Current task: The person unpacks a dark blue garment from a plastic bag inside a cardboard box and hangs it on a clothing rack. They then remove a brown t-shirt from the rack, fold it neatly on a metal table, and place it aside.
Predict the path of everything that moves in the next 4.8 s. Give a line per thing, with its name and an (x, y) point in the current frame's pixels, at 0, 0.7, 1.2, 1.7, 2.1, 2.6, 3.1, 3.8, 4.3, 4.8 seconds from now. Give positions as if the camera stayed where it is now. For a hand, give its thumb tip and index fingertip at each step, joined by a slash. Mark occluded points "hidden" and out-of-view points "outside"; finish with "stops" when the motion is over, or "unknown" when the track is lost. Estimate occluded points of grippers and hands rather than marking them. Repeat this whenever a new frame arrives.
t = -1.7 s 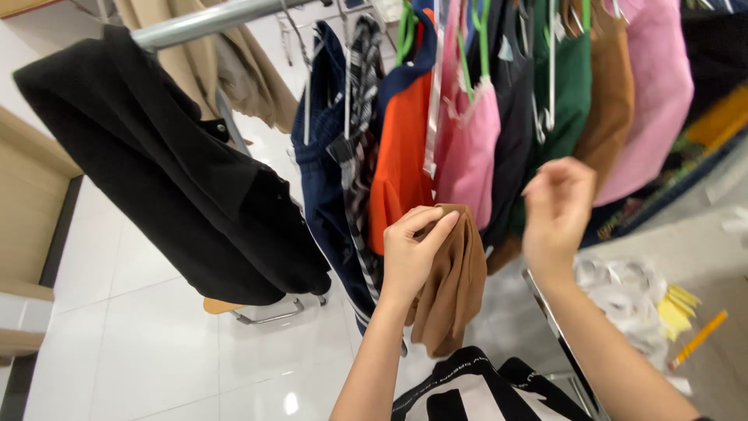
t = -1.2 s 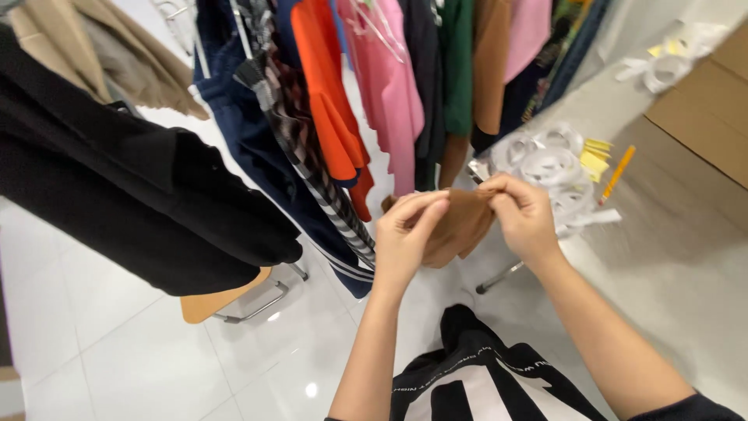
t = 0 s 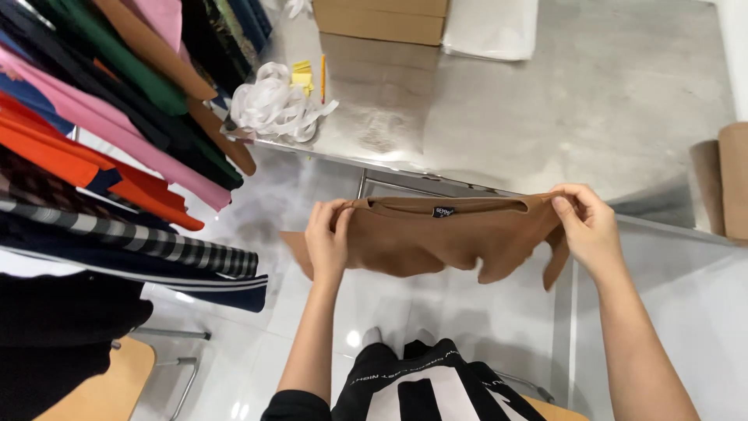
brown t-shirt: (442, 239) (452, 261) (454, 265) (473, 266) (506, 284) (562, 312) (580, 331) (584, 331) (557, 294) (512, 247)
left hand: (347, 210)/(349, 204) (401, 211)/(397, 209) (459, 237)/(459, 228) (501, 251)/(502, 229) (525, 267)/(548, 251) (505, 253)/(532, 258) (503, 315)/(510, 310) (473, 325)/(465, 322) (427, 232)/(429, 232) (414, 211)/(413, 210)
right hand: (558, 200)/(550, 196) (516, 238)/(510, 230) (454, 248)/(456, 237) (505, 238)/(499, 244) (532, 256)/(567, 245) (604, 287)/(634, 278) (638, 320)/(674, 325) (669, 326)/(713, 333) (668, 308)/(686, 310) (680, 271)/(691, 258)

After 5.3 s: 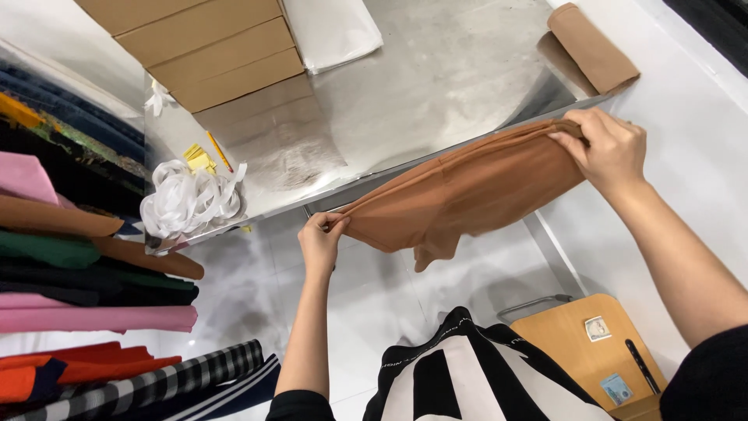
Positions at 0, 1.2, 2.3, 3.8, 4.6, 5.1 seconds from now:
brown t-shirt: (462, 191) (472, 28) (462, 62) (471, 64) (472, 76) (474, 60)
left hand: (345, 220)/(346, 221) (348, 60)/(349, 64) (402, 77)/(383, 72) (485, 73)/(491, 55) (420, 41)/(406, 43) (424, 31)/(421, 32)
right hand: (551, 126)/(569, 119) outside (430, 41)/(429, 38) (513, 69)/(520, 59) (494, 13)/(503, 9) (500, 6)/(501, 6)

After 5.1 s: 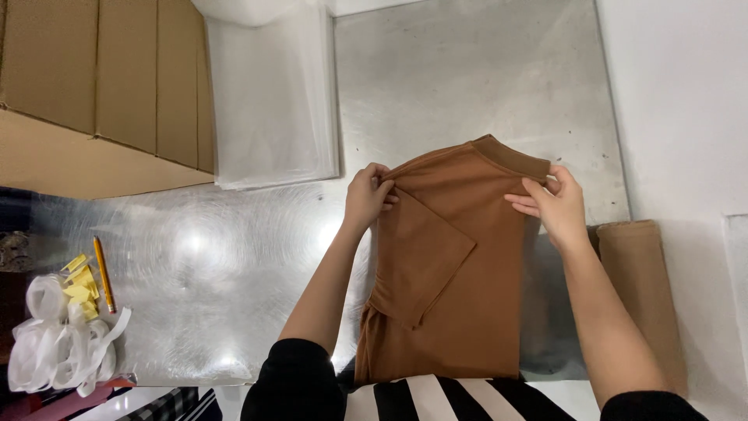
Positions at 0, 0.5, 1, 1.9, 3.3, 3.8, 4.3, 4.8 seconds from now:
brown t-shirt: (450, 267) (440, 309) (443, 304) (440, 333) (442, 336) (448, 313) (446, 334) (451, 310)
left hand: (393, 183)/(392, 177) (366, 253)/(371, 248) (387, 234)/(393, 207) (384, 272)/(373, 254) (386, 284)/(382, 246) (384, 246)/(388, 223) (388, 283)/(378, 276) (387, 251)/(389, 224)
right hand: (527, 180)/(534, 170) (539, 271)/(531, 255) (502, 242)/(503, 221) (502, 294)/(513, 268) (493, 313)/(506, 276) (505, 261)/(506, 245) (497, 298)/(505, 289) (501, 258)/(509, 240)

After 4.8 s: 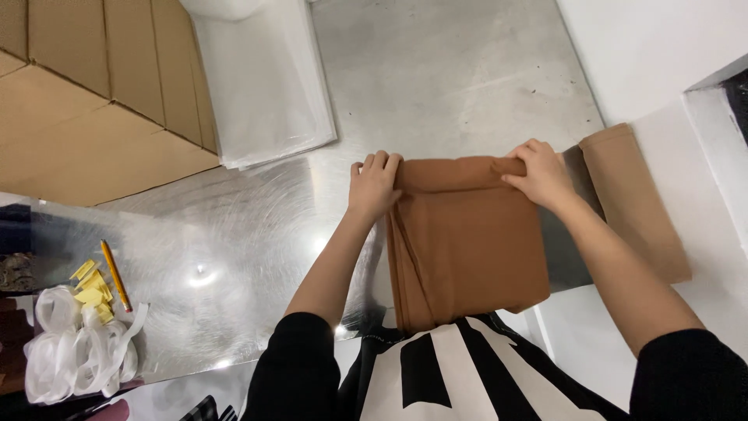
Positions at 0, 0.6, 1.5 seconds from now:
brown t-shirt: (467, 237) (467, 244) (466, 265)
left hand: (397, 194)/(396, 166) (404, 202)/(399, 198) (401, 242)/(401, 238)
right hand: (504, 180)/(508, 162) (507, 191)/(513, 185) (517, 234)/(520, 228)

